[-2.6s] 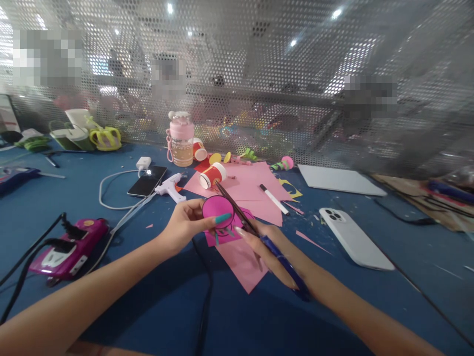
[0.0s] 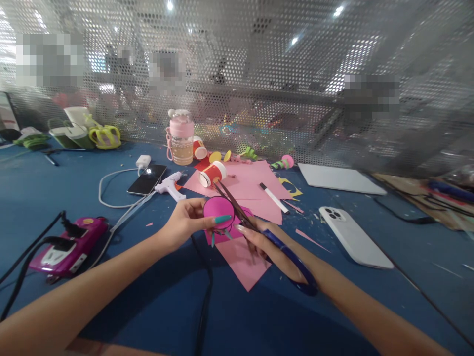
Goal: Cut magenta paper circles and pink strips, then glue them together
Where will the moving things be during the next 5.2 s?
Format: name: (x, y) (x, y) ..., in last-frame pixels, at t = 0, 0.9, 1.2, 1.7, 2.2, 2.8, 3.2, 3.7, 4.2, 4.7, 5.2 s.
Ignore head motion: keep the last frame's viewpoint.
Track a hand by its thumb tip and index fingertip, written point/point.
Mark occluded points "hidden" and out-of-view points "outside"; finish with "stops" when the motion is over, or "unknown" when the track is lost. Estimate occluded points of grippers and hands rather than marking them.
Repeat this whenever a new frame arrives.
blue-handled scissors: (256, 229) (256, 231) (256, 228) (254, 212) (258, 209) (266, 208) (274, 202) (277, 199) (275, 199) (299, 200) (283, 202)
magenta paper circle: (218, 212) (218, 213) (218, 211) (208, 199) (206, 196) (202, 197) (206, 194) stops
magenta paper sheet with drawn circles: (225, 233) (225, 233) (225, 233) (225, 233) (225, 233) (225, 233) (225, 233) (239, 227) (239, 227) (240, 207) (244, 204)
jagged magenta paper scrap: hidden hidden hidden hidden hidden hidden hidden hidden hidden (238, 228) (242, 245)
left hand: (226, 227)/(216, 218) (225, 222)/(216, 218) (224, 226)/(214, 218) (215, 208)/(209, 184) (212, 207)/(206, 184) (200, 208)/(194, 175) (221, 236)/(217, 202) (216, 238)/(212, 202) (217, 244)/(210, 203) (214, 211)/(205, 188) (216, 209)/(206, 189)
right hand: (238, 225)/(233, 234) (234, 225)/(244, 242) (236, 222)/(244, 238) (250, 201)/(251, 234) (258, 194)/(263, 227) (269, 201)/(265, 227) (277, 194)/(285, 214) (276, 189)/(284, 213) (275, 189)/(282, 213) (281, 188)/(287, 202) (255, 201)/(262, 203)

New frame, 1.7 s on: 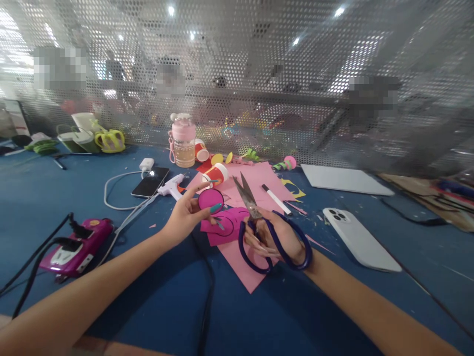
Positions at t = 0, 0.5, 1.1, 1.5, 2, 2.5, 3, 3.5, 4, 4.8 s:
blue-handled scissors: (256, 214) (260, 210) (267, 210) (276, 203) (279, 201) (277, 201) (301, 202) (285, 203) (286, 204) (265, 213)
magenta paper sheet with drawn circles: (227, 225) (227, 225) (227, 225) (227, 225) (231, 226) (231, 226) (230, 207) (232, 203) (256, 175) (208, 166)
jagged magenta paper scrap: hidden hidden hidden hidden hidden hidden (244, 231) (248, 248) stops
left hand: (217, 210)/(211, 186) (214, 209)/(208, 186) (202, 210)/(196, 177) (223, 238)/(219, 204) (218, 239)/(214, 204) (219, 246)/(212, 205) (217, 213)/(207, 190) (218, 211)/(208, 191) (211, 209)/(207, 190) (202, 191)/(173, 163)
right hand: (252, 203)/(253, 235) (260, 196)/(265, 228) (270, 202)/(267, 228) (279, 195)/(287, 215) (278, 191)/(286, 214) (277, 190)/(285, 215) (283, 189)/(289, 204) (256, 202)/(264, 204) (271, 190)/(280, 192) (247, 213)/(256, 223)

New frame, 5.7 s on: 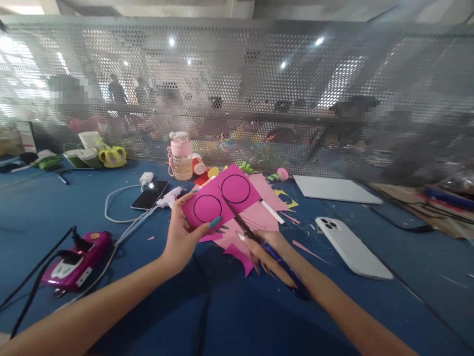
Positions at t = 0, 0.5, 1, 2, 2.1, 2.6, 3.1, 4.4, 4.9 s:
blue-handled scissors: (253, 237) (251, 237) (252, 239) (256, 231) (254, 229) (256, 234) (256, 235) (269, 228) (265, 225)
magenta paper sheet with drawn circles: (220, 199) (222, 204) (226, 207) (224, 199) (226, 205) (222, 221) (224, 228) (236, 215) (227, 232)
magenta paper square with one drawn circle: hidden hidden hidden hidden hidden (258, 206) (261, 211) hidden (250, 222)
left hand: (216, 221)/(193, 196) (219, 226)/(198, 200) (223, 229)/(202, 203) (221, 224)/(202, 198) (221, 226)/(201, 198) (229, 239)/(210, 206) (233, 246)/(213, 212) (222, 253)/(232, 218) (231, 246)/(224, 224)
right hand: (235, 235)/(248, 253) (233, 236)/(253, 252) (234, 235)/(247, 251) (241, 228)/(252, 251) (242, 230)/(252, 252) (244, 231)/(250, 258) (239, 232)/(258, 261) (243, 227)/(244, 239) (242, 235)/(251, 235)

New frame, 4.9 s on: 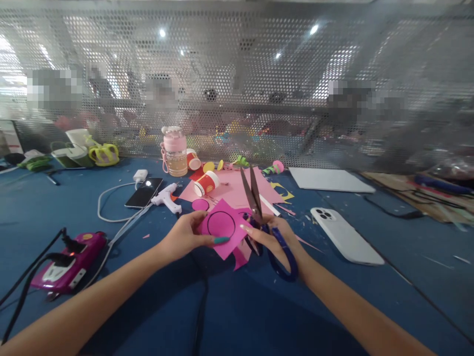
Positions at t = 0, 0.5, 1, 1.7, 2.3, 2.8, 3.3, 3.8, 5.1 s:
magenta paper sheet with drawn circles: (222, 227) (230, 247) (228, 236) (225, 184) (230, 181) (229, 185) (230, 186) (232, 187) (236, 190)
left hand: (226, 241)/(219, 220) (227, 257)/(213, 267) (222, 229)/(216, 238) (227, 197)/(216, 198) (235, 187)/(226, 205) (239, 191)/(230, 208) (238, 193)/(231, 211) (240, 194)/(233, 212) (243, 197)/(235, 218)
right hand: (237, 230)/(246, 230) (238, 229)/(241, 227) (244, 218)/(244, 228) (244, 219)/(238, 229) (244, 216)/(248, 228) (244, 217)/(249, 232) (250, 216)/(256, 246) (250, 217)/(257, 245) (253, 218)/(260, 238)

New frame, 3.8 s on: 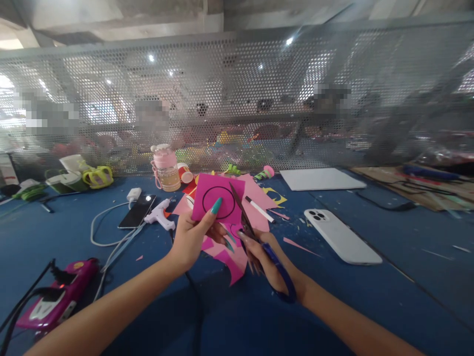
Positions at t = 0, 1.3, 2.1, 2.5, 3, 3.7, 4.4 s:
magenta paper sheet with drawn circles: (218, 202) (222, 204) (223, 205) stops
left hand: (225, 209)/(223, 226) (228, 212)/(225, 233) (230, 213)/(226, 238) (230, 212)/(222, 236) (233, 214)/(222, 236) (230, 211)/(214, 242) (230, 212)/(212, 242)
right hand: (238, 231)/(250, 259) (242, 231)/(252, 250) (243, 231)/(254, 251) (242, 229)/(250, 248) stops

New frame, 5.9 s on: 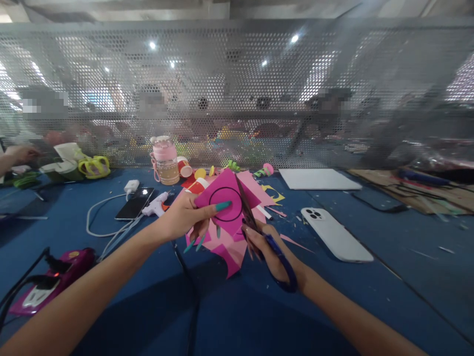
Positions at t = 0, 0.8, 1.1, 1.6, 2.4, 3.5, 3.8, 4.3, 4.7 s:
magenta paper sheet with drawn circles: (226, 204) (227, 206) (227, 206) (226, 207) (223, 210) (218, 212) (218, 211) (221, 206) (220, 205)
left hand: (233, 209)/(204, 235) (231, 210)/(203, 238) (231, 210)/(204, 239) (227, 211)/(200, 237) (225, 213)/(195, 236) (218, 215)/(187, 235) (218, 214)/(190, 234) (229, 207)/(224, 213) (232, 204)/(224, 215)

